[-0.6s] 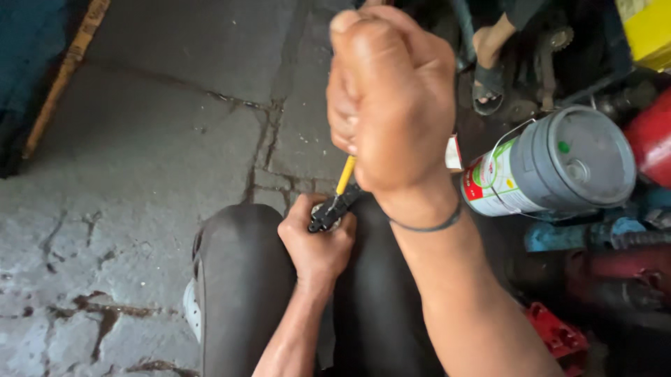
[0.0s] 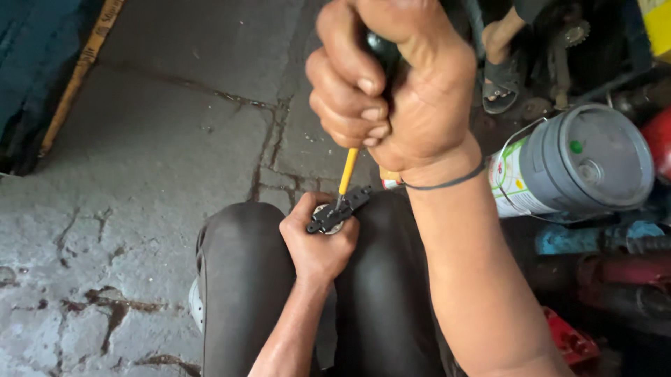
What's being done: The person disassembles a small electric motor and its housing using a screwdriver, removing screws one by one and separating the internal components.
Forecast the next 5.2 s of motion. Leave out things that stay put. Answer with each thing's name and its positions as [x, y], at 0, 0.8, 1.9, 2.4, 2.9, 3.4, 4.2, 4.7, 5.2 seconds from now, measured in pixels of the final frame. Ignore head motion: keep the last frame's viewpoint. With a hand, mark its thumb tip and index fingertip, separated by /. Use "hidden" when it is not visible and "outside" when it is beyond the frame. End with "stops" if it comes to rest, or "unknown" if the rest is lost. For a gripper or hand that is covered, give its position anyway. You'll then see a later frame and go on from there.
screwdriver with yellow shaft and green handle: [355, 145] [380, 146] [382, 143] [386, 143] [382, 139] [382, 150] [363, 167] [373, 140] [369, 157]
left hand: [345, 213]/[334, 203] [345, 221]/[339, 209] [344, 216]/[335, 205] [341, 216]/[334, 207] [339, 222]/[333, 212] [342, 224]/[334, 214] [341, 224]/[333, 214] [342, 226]/[334, 219] [347, 227]/[336, 218]
right hand: outside/[396, 88] [440, 9]/[443, 95] outside/[410, 64] outside/[422, 79] outside/[445, 88] [475, 8]/[429, 76] [449, 26]/[437, 117] outside/[432, 69] [472, 7]/[415, 96]

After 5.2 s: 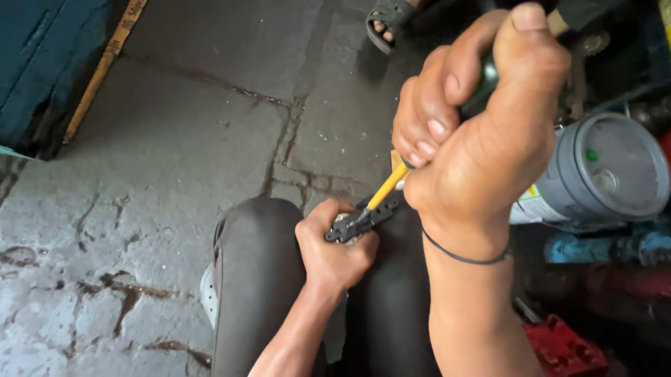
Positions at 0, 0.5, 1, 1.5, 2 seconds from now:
screwdriver with yellow shaft and green handle: [407, 164] [380, 171] [376, 169] [561, 203] [554, 264]
small motor with black plastic bracket: [358, 223] [354, 228] [353, 230] [353, 238] [343, 281]
left hand: [362, 232]/[352, 222] [362, 231]/[353, 219] [360, 237]/[354, 227] [357, 244]/[351, 231] [346, 285]/[339, 272]
right hand: [539, 17]/[462, 105] [496, 25]/[457, 133] [491, 25]/[470, 128] outside outside

